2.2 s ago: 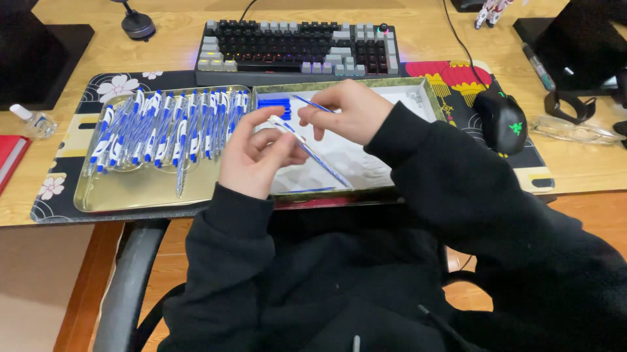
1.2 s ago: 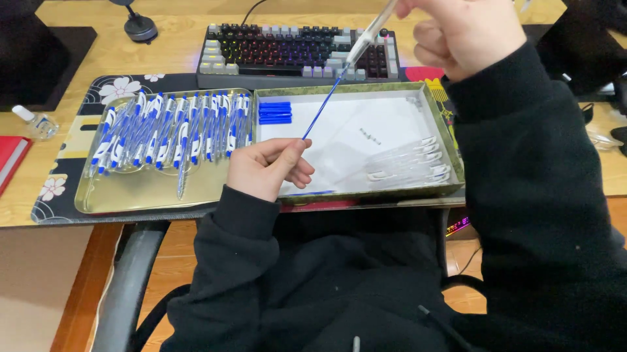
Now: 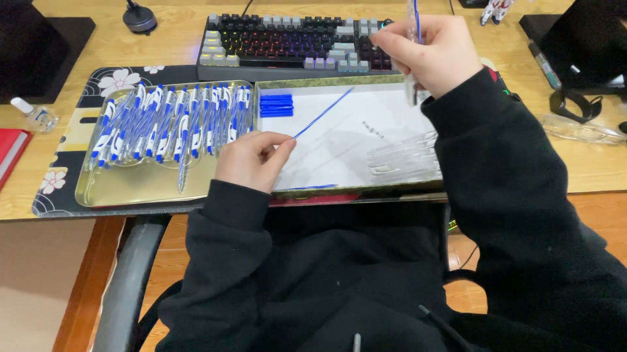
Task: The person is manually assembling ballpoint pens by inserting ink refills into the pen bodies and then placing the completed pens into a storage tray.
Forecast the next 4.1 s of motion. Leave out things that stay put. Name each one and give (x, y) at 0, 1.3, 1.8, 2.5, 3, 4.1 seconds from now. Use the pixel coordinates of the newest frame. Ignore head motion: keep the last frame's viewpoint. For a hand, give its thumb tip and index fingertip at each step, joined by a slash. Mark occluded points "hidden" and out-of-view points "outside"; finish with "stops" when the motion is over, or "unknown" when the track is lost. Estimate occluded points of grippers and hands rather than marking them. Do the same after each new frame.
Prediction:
blue ink refill: (417, 20) (417, 77) (404, 115) (411, 146) (415, 153) (411, 120)
clear pen barrel with white clip: (411, 54) (417, 76) (410, 139) hidden hidden hidden
blue ink refill: (322, 114) (324, 189) stops
left hand: (290, 142)/(291, 145) (329, 195)/(319, 194) (324, 195)/(315, 192) (325, 195)/(315, 190) (326, 195)/(316, 189) (216, 151)/(202, 129)
right hand: (376, 34)/(383, 52) (411, 90)/(427, 95) (403, 131)/(402, 119) (412, 173)/(415, 164) (417, 178)/(415, 169) (397, 129)/(390, 134)

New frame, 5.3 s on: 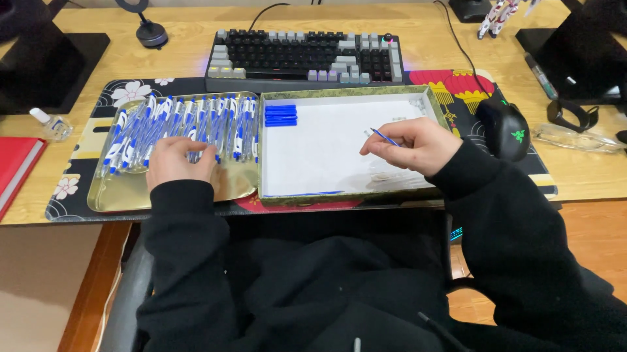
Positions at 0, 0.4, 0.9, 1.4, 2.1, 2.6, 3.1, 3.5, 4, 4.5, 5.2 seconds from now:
blue ink refill: (387, 139) (381, 142) (442, 94) (380, 141) (397, 128) (389, 141) (381, 153) (381, 136) (398, 118) (385, 126) (400, 109)
clear pen barrel with white clip: (190, 132) (194, 105) (384, 118) (354, 163) (333, 150) (323, 156) (333, 158) (344, 167) (343, 166) (352, 180) (353, 190)
blue pen plunger: hidden (229, 87) (448, 97) (378, 129) (345, 115) (314, 108) (308, 117) (326, 131) (329, 125) (355, 142) (365, 141)
left hand: (212, 147)/(203, 150) (165, 110)/(168, 117) (318, 139)/(324, 140) (350, 166)/(363, 167) (328, 146)/(334, 143) (321, 142)/(320, 133) (330, 149)/(321, 138) (349, 158)/(341, 140) (346, 155)/(342, 139) (358, 171)/(353, 160) (365, 182)/(356, 173)
right hand: (373, 146)/(368, 154) (366, 153)/(357, 162) (403, 105)/(384, 101) (355, 154)/(348, 145) (370, 127)/(350, 137) (364, 137)/(342, 134) (349, 148)/(334, 142) (356, 142)/(350, 147) (384, 107)/(364, 138) (361, 146)/(352, 141) (373, 132)/(360, 130)

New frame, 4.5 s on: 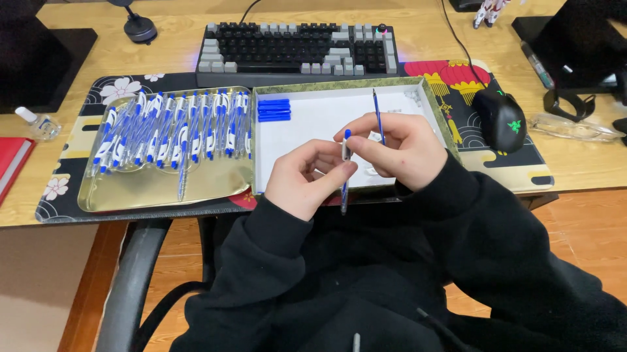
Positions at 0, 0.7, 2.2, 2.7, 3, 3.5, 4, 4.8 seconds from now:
blue ink refill: (378, 117) (393, 99) (299, 125) (312, 99) (301, 101) (290, 100) (294, 105) (291, 105)
clear pen barrel with white clip: (346, 174) (347, 184) (349, 191) (351, 192) (349, 192) stops
blue pen plunger: (348, 135) (358, 133) (299, 144) (317, 108) (303, 108) (294, 108) (295, 112) (291, 113)
left hand: (352, 165)/(347, 153) (359, 176)/(350, 166) (354, 175)/(354, 170) (357, 180)/(359, 175) (354, 178)/(358, 173) (356, 178)/(360, 173) (357, 179)/(359, 173) (351, 175)/(355, 163)
right hand: (354, 139)/(344, 133) (365, 124)/(353, 122) (314, 138)/(311, 139) (321, 116)/(321, 107) (302, 115)/(309, 102) (291, 117)/(301, 101) (294, 127)/(300, 108) (288, 125)/(298, 110)

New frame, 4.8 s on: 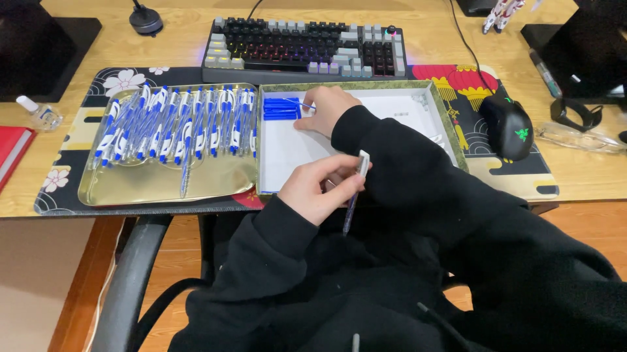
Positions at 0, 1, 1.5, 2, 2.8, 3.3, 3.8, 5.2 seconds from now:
blue ink refill: (299, 104) (387, 51) (389, 5) (369, 35) (440, 74) (414, 83) (411, 81) (416, 131)
clear pen barrel with white clip: (355, 193) (336, 96) (341, 48) (366, 62) (440, 72) (413, 79) (414, 79) (409, 156)
blue ink refill: hidden (325, 103) (313, 109) (322, 100) (325, 180) hidden hidden hidden
left hand: (361, 177)/(365, 165) (292, 133)/(296, 125) (303, 139)/(307, 138) (298, 133)/(304, 137) (332, 184)/(327, 172) (330, 201)/(325, 193) (328, 197)/(325, 193) (330, 195)/(328, 187)
right hand: (295, 124)/(305, 109) (356, 84)/(350, 84) (351, 9)/(354, 32) (349, 49)/(334, 69) (431, 86)/(454, 92) (413, 96)/(432, 103) (416, 96)/(433, 97) (406, 146)/(409, 150)

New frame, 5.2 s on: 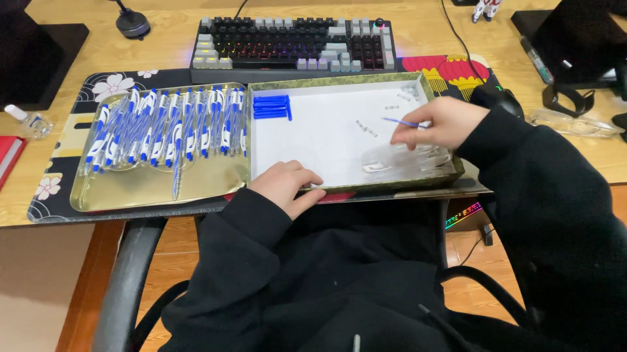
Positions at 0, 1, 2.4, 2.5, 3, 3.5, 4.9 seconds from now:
blue ink refill: (406, 123) (366, 112) (386, 103) (387, 101) (389, 100) (398, 87) (380, 121)
clear pen with white clip: (205, 122) (205, 122) (205, 122) (205, 122) (201, 126) (173, 121) (285, 139)
small metal springs: (366, 128) (367, 126) (383, 96) (382, 95) hidden hidden hidden
left hand: (322, 191)/(320, 183) (239, 142)/(240, 144) (208, 152)/(199, 144) (206, 151)/(199, 149) (199, 152)/(192, 156) (165, 124)/(155, 124) (276, 119)/(284, 109)
right hand: (396, 139)/(400, 143) (359, 128)/(375, 126) (385, 107)/(388, 110) (384, 105)/(385, 106) (376, 99)/(377, 103) (391, 90)/(378, 94) (368, 102)/(345, 139)

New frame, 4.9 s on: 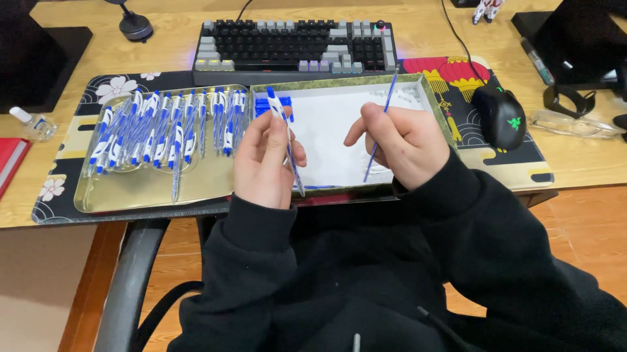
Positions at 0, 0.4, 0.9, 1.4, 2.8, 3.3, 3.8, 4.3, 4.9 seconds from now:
blue ink refill: (381, 124) (365, 133) (359, 138) (371, 125) (379, 80) (311, 107) hidden hidden hidden
clear pen with white clip: (287, 142) (314, 133) (312, 134) (322, 143) (341, 168) (351, 199) (347, 199) (347, 201) (347, 194)
blue pen plunger: (271, 93) (268, 114) (272, 113) (292, 115) (344, 114) (297, 132) (274, 134) (268, 135) (272, 121)
left hand: (278, 121)/(286, 111) (294, 126)/(291, 116) (299, 129)/(294, 122) (319, 139)/(302, 121) (344, 156)/(347, 142) (359, 183)/(368, 174) (357, 189)/(365, 179) (358, 189)/(364, 178) (360, 185)/(364, 174)
right hand: (370, 105)/(346, 142) (351, 125)/(326, 130) (342, 131)/(315, 124) (355, 116)/(331, 127) (349, 100)/(338, 100) (305, 127)/(302, 118) (290, 131)/(285, 129) (277, 136)/(273, 133) (276, 130)/(272, 119)

